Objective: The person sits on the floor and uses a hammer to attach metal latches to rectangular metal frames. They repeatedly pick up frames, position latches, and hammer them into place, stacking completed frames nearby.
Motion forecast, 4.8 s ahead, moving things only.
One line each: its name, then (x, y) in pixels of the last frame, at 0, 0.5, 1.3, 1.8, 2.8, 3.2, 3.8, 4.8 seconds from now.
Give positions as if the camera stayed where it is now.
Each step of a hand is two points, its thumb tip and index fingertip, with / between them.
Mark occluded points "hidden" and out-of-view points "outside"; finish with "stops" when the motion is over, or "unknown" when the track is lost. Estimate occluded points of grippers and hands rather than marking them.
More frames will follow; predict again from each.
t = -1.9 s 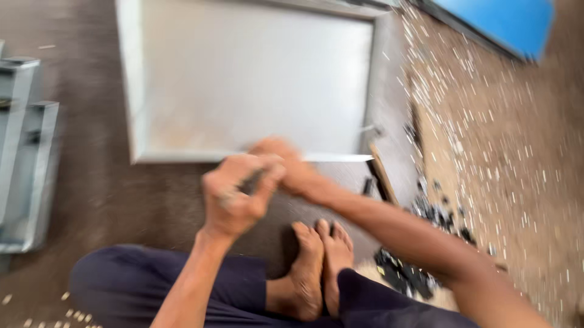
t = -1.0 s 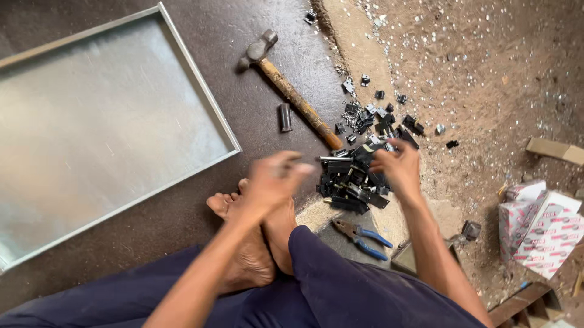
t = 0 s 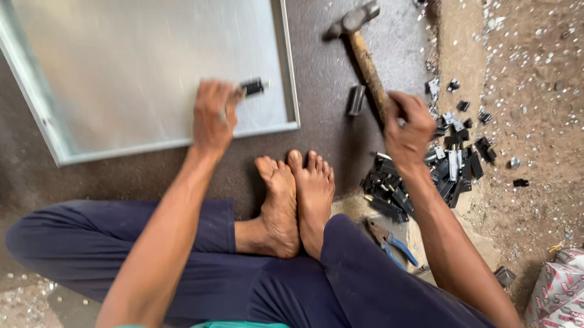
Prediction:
wooden-handled hammer: (369, 71) (369, 71) (369, 71) (369, 71) (380, 72) (341, 111) (334, 92) (371, 62)
black sliding latch: (248, 88) (272, 75) (275, 71) (280, 67) (304, 66) (293, 74) (283, 76) (280, 67)
small pointed metal punch: hidden (254, 84) (261, 81) (263, 80) (277, 81) (283, 83) (283, 80) hidden
left hand: (240, 97)/(240, 91) (263, 83)/(266, 81) (272, 79)/(276, 75) (277, 80)/(281, 74) (296, 80)/(294, 75) (299, 88)/(290, 82) (297, 82)/(289, 80) (299, 84)/(297, 68)
right hand: (392, 102)/(393, 97) (310, 76)/(307, 69) (317, 71)/(322, 51) (296, 91)/(303, 84) (392, 109)/(404, 112) (353, 152)/(354, 168) (347, 135)/(351, 155) (362, 104)/(364, 115)

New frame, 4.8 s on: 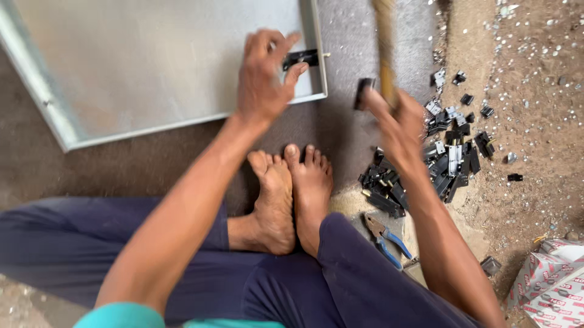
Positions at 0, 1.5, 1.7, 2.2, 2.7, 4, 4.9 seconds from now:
wooden-handled hammer: (386, 50) (432, 86) (524, 127) (377, 97) (374, 171) (438, 80) (400, 178)
black sliding latch: (300, 60) (298, 56) (298, 56) (298, 56) (298, 56) (298, 56) (312, 61)
thick steel cylinder: (364, 93) (364, 93) (364, 93) (364, 93) hidden (303, 38) (379, 95)
long steel punch rod: hidden (307, 35) (308, 33) (307, 29) (349, 184) stops
left hand: (302, 71)/(301, 53) (305, 39)/(309, 25) (306, 41)/(311, 28) (307, 33)/(315, 27) (405, 62)/(414, 63) (298, 43)/(308, 26) (295, 72)/(292, 59)
right hand: (371, 95)/(371, 106) (426, 147)/(407, 164) (440, 157)/(411, 163) (386, 158)/(386, 147) (375, 203)/(371, 222) (411, 153)/(391, 162) (442, 80)/(447, 76)

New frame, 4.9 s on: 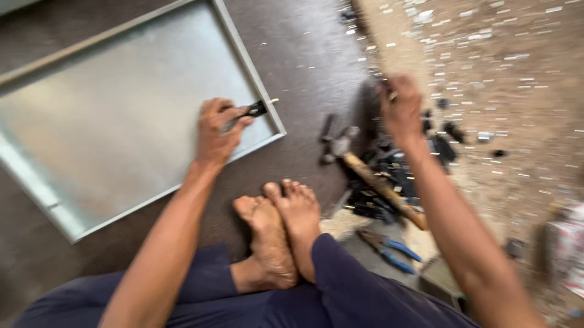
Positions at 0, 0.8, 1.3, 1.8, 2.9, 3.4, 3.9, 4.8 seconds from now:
rectangular sheet-metal frame: (128, 118) (134, 125) (103, 130) (136, 136) (136, 141) (106, 135) stops
wooden-handled hammer: (376, 184) (376, 184) (376, 184) (363, 164) (297, 130) (295, 131) (335, 96) (425, 130)
black sliding latch: (253, 110) (255, 109) (226, 57) (214, 105) stops
small pointed metal punch: (230, 124) (224, 163) (190, 107) (229, 150) (241, 155) hidden hidden hidden
left hand: (249, 120)/(243, 111) (236, 159)/(226, 157) (213, 113)/(194, 112) (245, 147)/(235, 141) (248, 144)/(244, 141) (244, 119)/(232, 113) (245, 86)/(227, 83) (245, 87)/(229, 82)
right hand: (381, 88)/(384, 84) (360, 109)/(364, 110) (255, 111)/(256, 83) (368, 181)/(386, 176) (317, 168)/(326, 184) (318, 169)/(324, 185) (342, 165)/(335, 171) (369, 157)/(358, 164)

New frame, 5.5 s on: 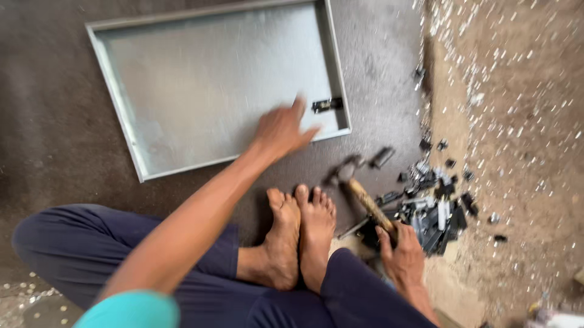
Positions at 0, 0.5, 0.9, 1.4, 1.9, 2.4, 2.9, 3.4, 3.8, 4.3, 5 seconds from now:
rectangular sheet-metal frame: (222, 87) (372, 33) (208, 100) stops
wooden-handled hammer: (370, 205) (383, 201) stops
black sliding latch: hidden hidden hidden hidden (409, 185) (408, 191) (326, 121) (294, 74) (311, 56) (299, 48) (313, 45)
thick steel cylinder: (382, 158) (376, 159) (371, 161) (410, 173) stops
right hand: (381, 226)/(395, 223) (383, 136)/(390, 116) (333, 183)/(333, 165) (402, 190)/(396, 181) (394, 196)/(398, 187) (387, 200)/(399, 182) (418, 163)/(417, 161) (433, 104)/(432, 106) (427, 97)/(425, 98) (319, 69)/(322, 63) (324, 104)/(332, 98)

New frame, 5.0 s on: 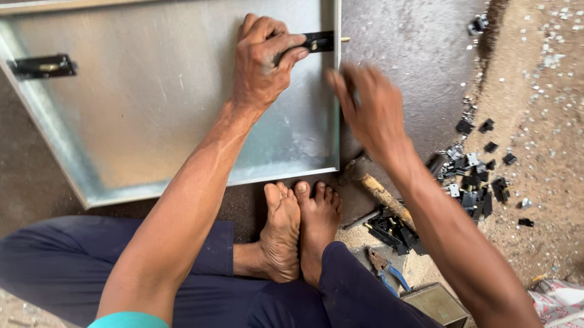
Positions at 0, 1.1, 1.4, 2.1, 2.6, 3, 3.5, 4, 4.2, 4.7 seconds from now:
wooden-handled hammer: (383, 196) (363, 96) (348, 91) (495, 155) (407, 157) (535, 141) (469, 120) (517, 189) (517, 189) (428, 163)
black sliding latch: (313, 43) (305, 63) (301, 65) (326, 62) stops
thick steel cylinder: (436, 164) (436, 164) (436, 164) (436, 164) (436, 164) (436, 164) (436, 164) (436, 164) (418, 133) outside
long steel punch rod: (363, 219) (363, 219) (363, 219) (370, 202) (314, 3) (333, 14) (341, 19) (361, 108) (368, 137) (382, 198)
small pointed metal punch: (279, 57) hidden hidden hidden hidden hidden hidden (345, 116) hidden hidden
left hand: (306, 53)/(301, 42) (310, 51)/(302, 52) (307, 52)/(301, 51) (354, 218)/(364, 205) (327, 6)/(328, 3) (334, 18)/(341, 4) (329, 24)/(339, 8) (403, 126)/(403, 123) (433, 159)/(427, 153) outside
right hand: (335, 88)/(346, 77) (369, 151)/(368, 165) (366, 143)/(367, 158) (463, 200)/(443, 214) (402, 192)/(392, 210) (475, 198)/(437, 203) (418, 168)/(407, 181) (470, 214)/(450, 231) (473, 219)/(449, 233) (412, 189)/(398, 206)

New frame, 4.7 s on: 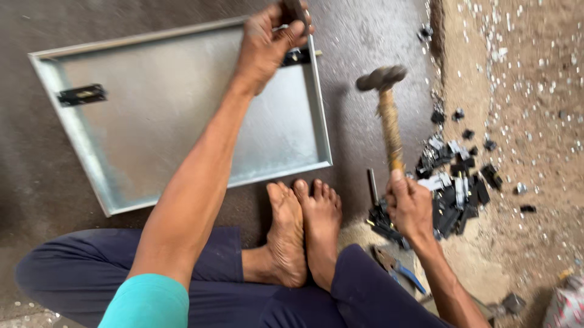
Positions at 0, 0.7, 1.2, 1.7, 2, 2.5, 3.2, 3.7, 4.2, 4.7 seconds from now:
rectangular sheet-metal frame: (187, 111) (187, 111) (187, 111) (187, 111) (187, 111) (180, 125) (190, 121) (190, 121) (165, 113) (185, 124)
wooden-handled hammer: (391, 132) (521, 130) (500, 109) (398, 194) (390, 209) (390, 209) (390, 209) (390, 209) (390, 209) (368, 203)
black sliding latch: (81, 95) (81, 95) (81, 95) (81, 95) (81, 95) (81, 95) (81, 95) (81, 95) (51, 80) (75, 108)
black sliding latch: (294, 57) (294, 57) (294, 57) (296, 65) (282, 66) (282, 66) (292, 71) (300, 76) (305, 41) (290, 66)
thick steel cylinder: (294, 13) (312, 39) (309, 41) hidden hidden hidden (453, 161) stops
small pointed metal punch: hidden hidden hidden (281, 68) (262, 116) (231, 194) (268, 83) (251, 146) (176, 117) (235, 195)
left hand: (306, 29)/(305, 10) (300, 45)/(310, 32) (303, 48)/(306, 32) (295, 65)/(292, 60) (287, 85)/(282, 73) (252, 196)/(239, 189) (291, 82)/(280, 75) (268, 145)/(260, 140) (229, 125)/(203, 127) (257, 190)/(241, 190)
right hand: (397, 177)/(390, 197) (431, 130)/(408, 143) (403, 123)/(388, 136) (408, 210)/(411, 212) (432, 109)/(436, 102) (432, 104)/(431, 107) (340, 154)/(338, 146) (372, 183)/(375, 174) (302, 96)/(303, 92) (377, 200)/(395, 189)

